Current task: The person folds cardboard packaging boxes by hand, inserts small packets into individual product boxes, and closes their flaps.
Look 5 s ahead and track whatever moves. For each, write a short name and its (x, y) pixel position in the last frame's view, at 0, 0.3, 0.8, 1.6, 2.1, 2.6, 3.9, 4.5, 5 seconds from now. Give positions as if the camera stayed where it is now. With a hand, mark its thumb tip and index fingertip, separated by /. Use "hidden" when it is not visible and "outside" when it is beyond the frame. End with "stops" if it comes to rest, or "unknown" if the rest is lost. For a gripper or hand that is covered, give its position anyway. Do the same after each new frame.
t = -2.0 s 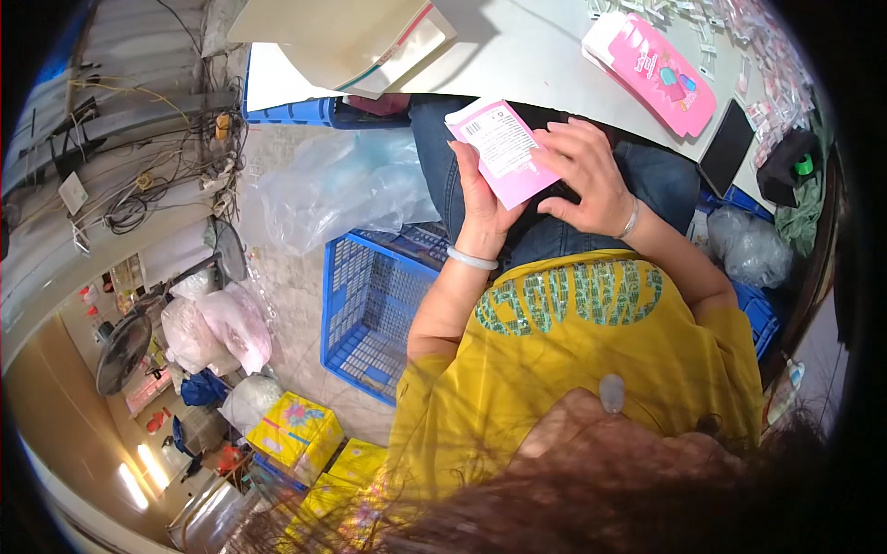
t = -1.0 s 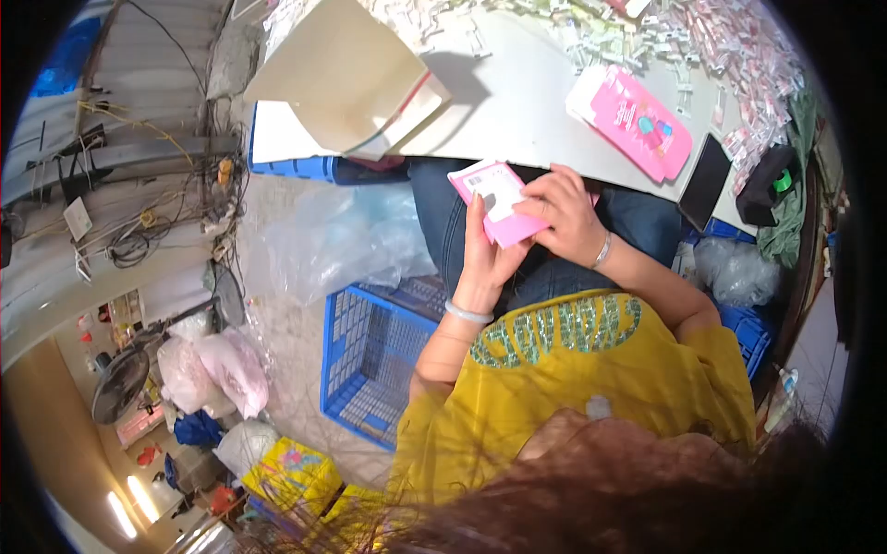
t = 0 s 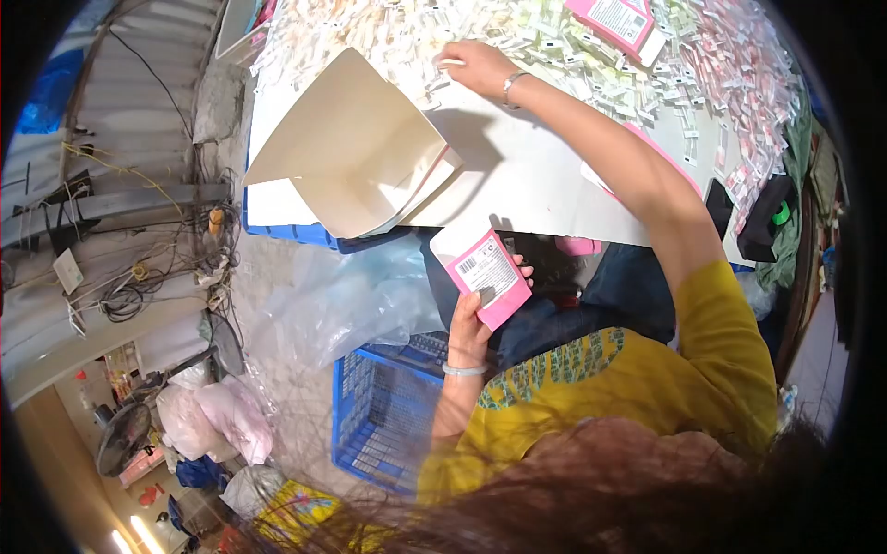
pink product box: (484, 274) (482, 275) (523, 280) (564, 289) (571, 304) (596, 313) (583, 331) (582, 333) (577, 338)
bunch of small packets: (449, 62) (510, 71) (620, 106) hidden hidden (667, 244) (588, 307) hidden hidden
left hand: (477, 294)/(499, 246) (475, 294)/(496, 248) (522, 302)/(537, 249) (566, 311)/(577, 268) (564, 329)/(596, 279) (590, 351)/(616, 297) (585, 354)/(601, 303) (584, 338)/(589, 309) (581, 343)/(547, 294)
right hand: (450, 70)/(437, 62) (453, 98)/(442, 90) (626, 113)/(621, 94) (716, 150)/(718, 138) (716, 140)/(716, 126) (670, 230)/(656, 203) (596, 285)/(586, 278) (579, 306)/(587, 300) (601, 312)/(600, 304)

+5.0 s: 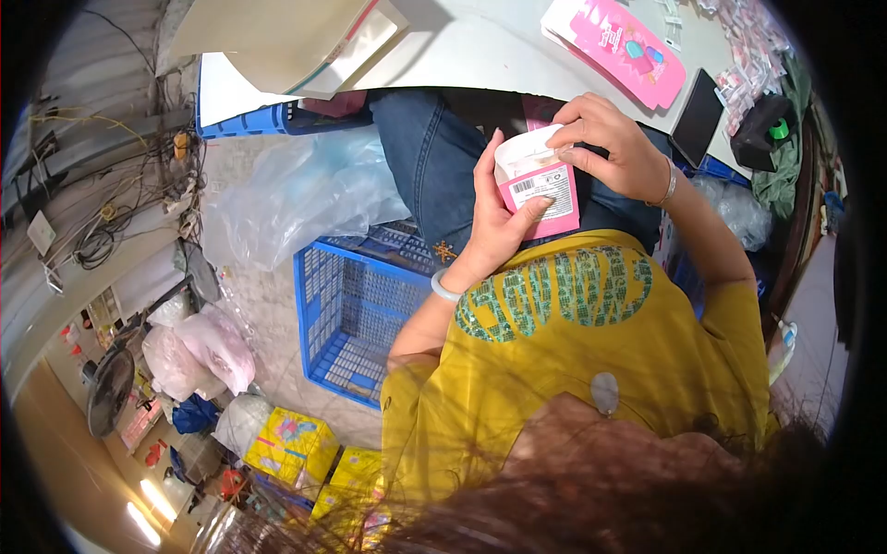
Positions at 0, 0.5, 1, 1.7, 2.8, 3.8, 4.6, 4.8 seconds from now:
pink product box: (541, 188) (546, 191) (540, 192) (542, 191) (543, 197) (546, 206) stops
left hand: (547, 199)/(501, 139) (537, 207)/(501, 165) (529, 208)/(506, 177) (520, 204)/(506, 168) (526, 180)/(521, 161) (521, 181)/(516, 178) (527, 204)/(517, 184) (527, 208)/(518, 190)
right hand: (567, 156)/(565, 145) (557, 160)/(555, 153) (578, 155)/(569, 136) (570, 143)/(559, 140) (562, 164)/(551, 145) (555, 172)/(554, 170) (566, 189)/(551, 169) (567, 195)/(552, 175)

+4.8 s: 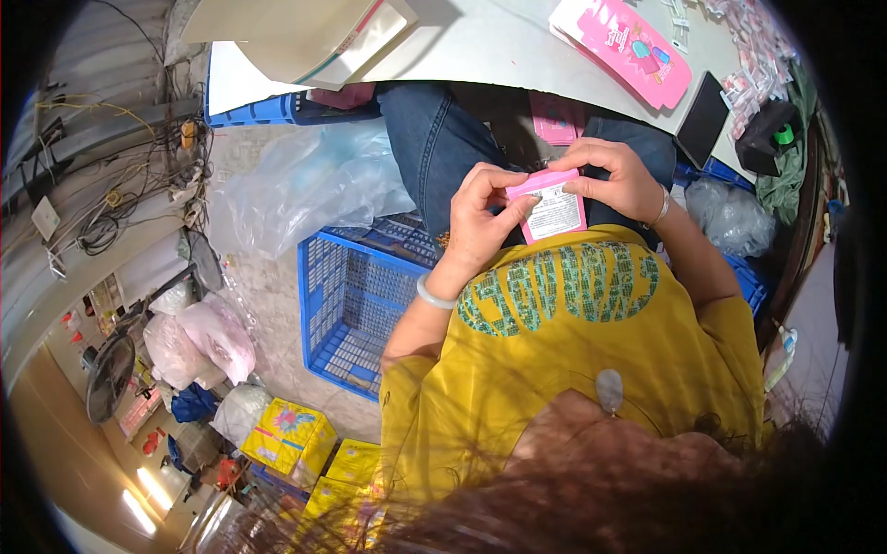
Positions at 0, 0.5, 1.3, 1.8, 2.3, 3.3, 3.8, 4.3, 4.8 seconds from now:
pink product box: (549, 205) (550, 202) (461, 36) stops
pink product box: hidden hidden outside outside (593, 12) (516, 198) (453, 150) (436, 133) (430, 140)
left hand: (530, 201)/(521, 184) (540, 205)/(530, 180) (471, 145)/(462, 133) (505, 148)/(501, 139) (541, 141)/(506, 72) (512, 169)/(552, 176) (431, 175)/(492, 133) (421, 166)/(469, 117) (420, 168)/(465, 127)
right hand: (569, 189)/(556, 169) (576, 187)/(563, 167) (502, 86)/(492, 65) unknown

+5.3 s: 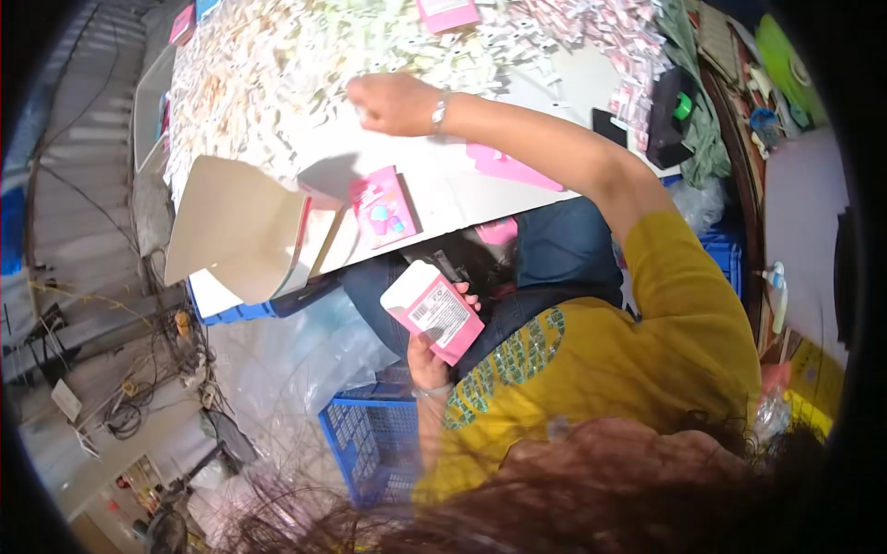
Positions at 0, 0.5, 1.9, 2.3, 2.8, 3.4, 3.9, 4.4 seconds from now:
pink product box: (437, 314) (471, 303) (476, 307) (469, 308) (495, 294) (487, 308) (483, 311) (474, 318)
bunch of small packets: hidden hidden hidden hidden (505, 198) (484, 228) (488, 260) (475, 278)
left hand: (421, 335)/(447, 283) (452, 320)/(474, 270) (457, 319)/(478, 272) (458, 324)/(475, 268) (489, 311)/(507, 251) (488, 334)/(507, 256) (489, 338)/(504, 254) (480, 340)/(494, 259)
right hand: (357, 117)/(362, 101) (601, 46)/(620, 39) (580, 61)/(575, 41) (582, 68)/(569, 49) (505, 187)/(474, 175) (474, 227)/(461, 209) (487, 255)/(460, 240) (485, 283)/(449, 270)

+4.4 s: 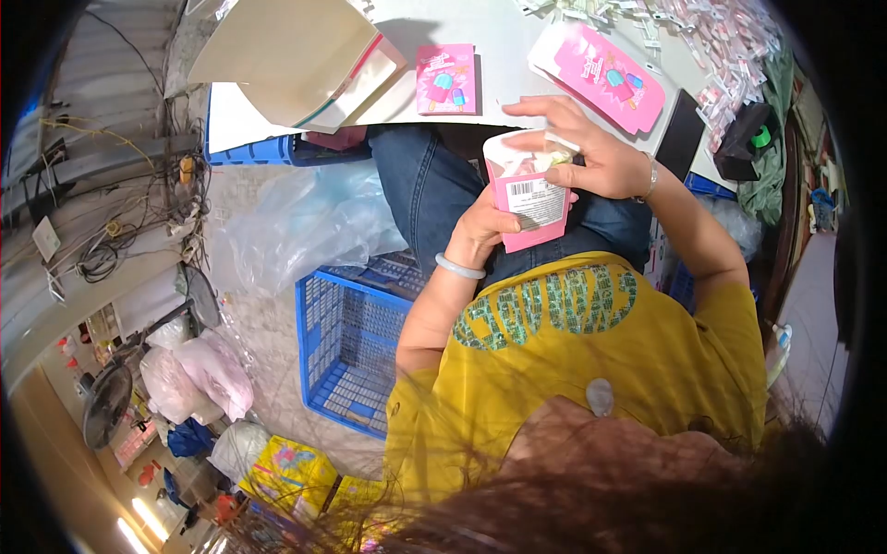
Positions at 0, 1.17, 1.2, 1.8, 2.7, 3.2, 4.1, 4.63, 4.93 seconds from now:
pink product box: (531, 195) (523, 219) (523, 220) (525, 222) (527, 224) (527, 230) (526, 230) (529, 241) (529, 239)
left hand: (519, 231)/(554, 162) (515, 224)/(490, 183) (515, 226)/(493, 186) (511, 226)/(501, 202) (507, 217)/(505, 211) (509, 222)/(494, 215) (512, 217)/(503, 201) (510, 223)/(505, 216) (500, 208)/(498, 212)
right hand: (546, 172)/(514, 143) (539, 189)/(536, 185) (539, 191)/(535, 187) (552, 183)/(541, 174) (537, 197)/(533, 193) (539, 205)/(534, 200) (537, 203)/(536, 188) (538, 212)/(537, 205) (533, 199)/(530, 196)

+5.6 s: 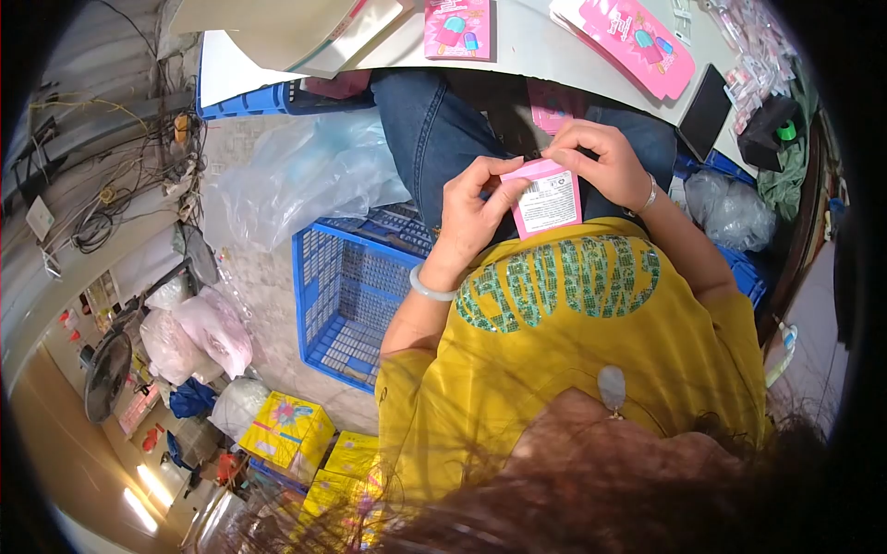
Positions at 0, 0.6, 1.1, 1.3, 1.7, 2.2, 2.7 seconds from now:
pink product box: (543, 197) (546, 201) (469, 3) (452, 10) stops
right hand: (556, 163)/(549, 152) (562, 185)/(551, 167) (513, 34)/(496, 16) (505, 48)/(485, 30) (556, 56)/(547, 38) (570, 42)/(560, 25) unknown

